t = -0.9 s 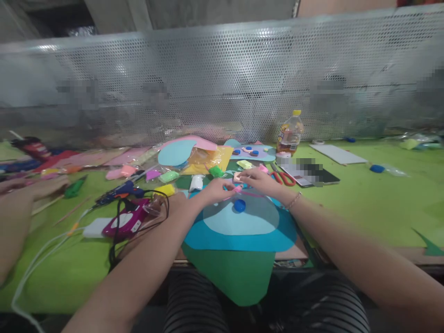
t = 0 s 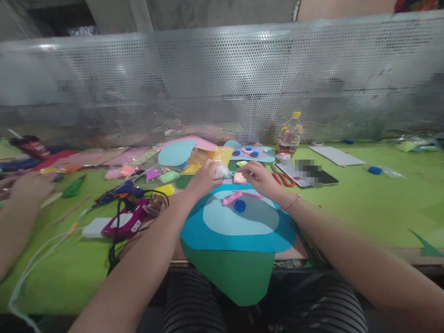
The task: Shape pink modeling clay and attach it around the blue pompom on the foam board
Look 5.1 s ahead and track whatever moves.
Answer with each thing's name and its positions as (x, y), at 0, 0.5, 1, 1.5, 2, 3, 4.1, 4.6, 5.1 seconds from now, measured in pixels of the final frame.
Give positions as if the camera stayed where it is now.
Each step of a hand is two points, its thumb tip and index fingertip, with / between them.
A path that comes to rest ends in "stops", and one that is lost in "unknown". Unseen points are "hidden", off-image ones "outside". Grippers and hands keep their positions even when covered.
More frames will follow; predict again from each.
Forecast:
pink modeling clay figure: (232, 198) (232, 198) (232, 198) (232, 198) (232, 198) (232, 198) (234, 186) stops
white clay packet: (221, 172) (232, 181) (234, 180) (236, 179) (236, 180) hidden (209, 185) stops
left hand: (221, 180)/(220, 169) (232, 189)/(232, 187) (235, 188)/(233, 186) stops
right hand: (245, 174)/(238, 174) (241, 181)/(238, 181) (241, 179)/(240, 179) (245, 174)/(247, 177) (242, 176)/(243, 179) (245, 168)/(250, 173) (243, 174)/(246, 176) (242, 174)/(250, 184) (242, 174)/(248, 182)

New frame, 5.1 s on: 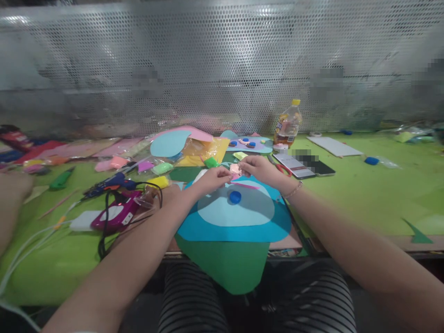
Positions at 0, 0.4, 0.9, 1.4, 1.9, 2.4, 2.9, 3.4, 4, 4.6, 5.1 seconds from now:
left hand: (234, 178)/(232, 181) (237, 176)/(233, 176) (241, 170)/(239, 166) (245, 173)/(240, 169) (247, 174)/(240, 171) (246, 175)/(240, 170) (246, 175)/(240, 171) (246, 175)/(241, 170) (245, 175)/(242, 171) stops
right hand: (237, 165)/(243, 173) (237, 160)/(246, 170) (236, 160)/(240, 161) (237, 157)/(246, 168) (238, 158)/(246, 168) (237, 160)/(245, 170) (237, 160)/(245, 170) (237, 160)/(245, 170) stops

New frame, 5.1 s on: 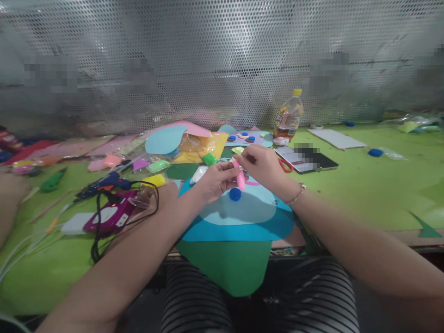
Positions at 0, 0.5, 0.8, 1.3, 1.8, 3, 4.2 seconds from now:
pink modeling clay figure: (239, 174) (239, 175) (238, 175) (236, 172) (230, 167) (232, 168) (228, 168)
left hand: (244, 169)/(243, 170) (244, 169)/(244, 169) (242, 169)/(243, 168) (241, 168)/(242, 165) (237, 164)/(237, 161) (239, 165)/(239, 162) (234, 161)/(236, 160)
right hand: (236, 156)/(248, 166) (237, 155)/(246, 165) (237, 156)/(246, 166) (240, 151)/(248, 160) (241, 149)/(242, 151) (241, 154)/(251, 165) (243, 160)/(235, 160)

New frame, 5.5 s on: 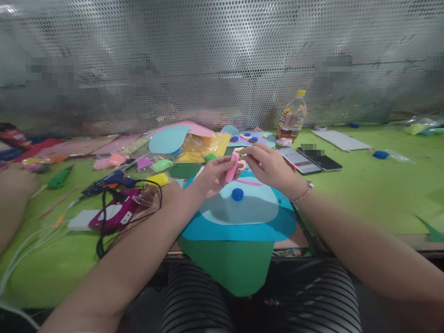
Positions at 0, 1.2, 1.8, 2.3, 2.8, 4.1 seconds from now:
pink modeling clay figure: (232, 167) (231, 165) (235, 169) (240, 173) (241, 172) (233, 166)
left hand: (238, 161)/(240, 160) (237, 161)/(238, 159) (243, 166)/(242, 162) (247, 171)/(244, 165) (248, 171)/(245, 166) (238, 161)/(239, 160)
right hand: (247, 158)/(238, 157) (244, 151)/(247, 150) (246, 147)/(257, 165) (244, 150)/(252, 167) (243, 150)/(252, 169) (250, 153)/(236, 147)

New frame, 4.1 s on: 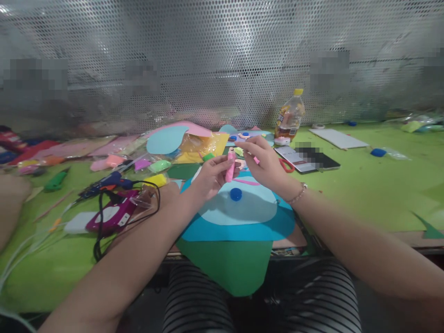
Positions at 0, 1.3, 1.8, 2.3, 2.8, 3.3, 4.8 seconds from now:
left hand: (236, 160)/(237, 160) (230, 157)/(233, 160) (226, 157)/(230, 158) (230, 158)/(233, 158) (231, 158)/(233, 158) (231, 159)/(233, 157) (241, 167)/(235, 162)
right hand: (247, 153)/(233, 147) (246, 157)/(227, 149) (247, 157)/(228, 151) (246, 158)/(227, 149) (246, 159)/(226, 149) (246, 158)/(229, 143) (237, 157)/(234, 154)

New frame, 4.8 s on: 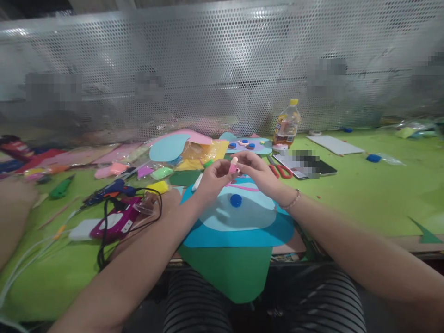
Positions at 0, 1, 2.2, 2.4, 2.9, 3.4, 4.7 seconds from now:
left hand: (241, 174)/(235, 169) (240, 171)/(236, 169) (240, 173)/(235, 171) (239, 173)/(235, 170) (237, 166)/(236, 167) (236, 164)/(236, 170) (235, 163)/(236, 168)

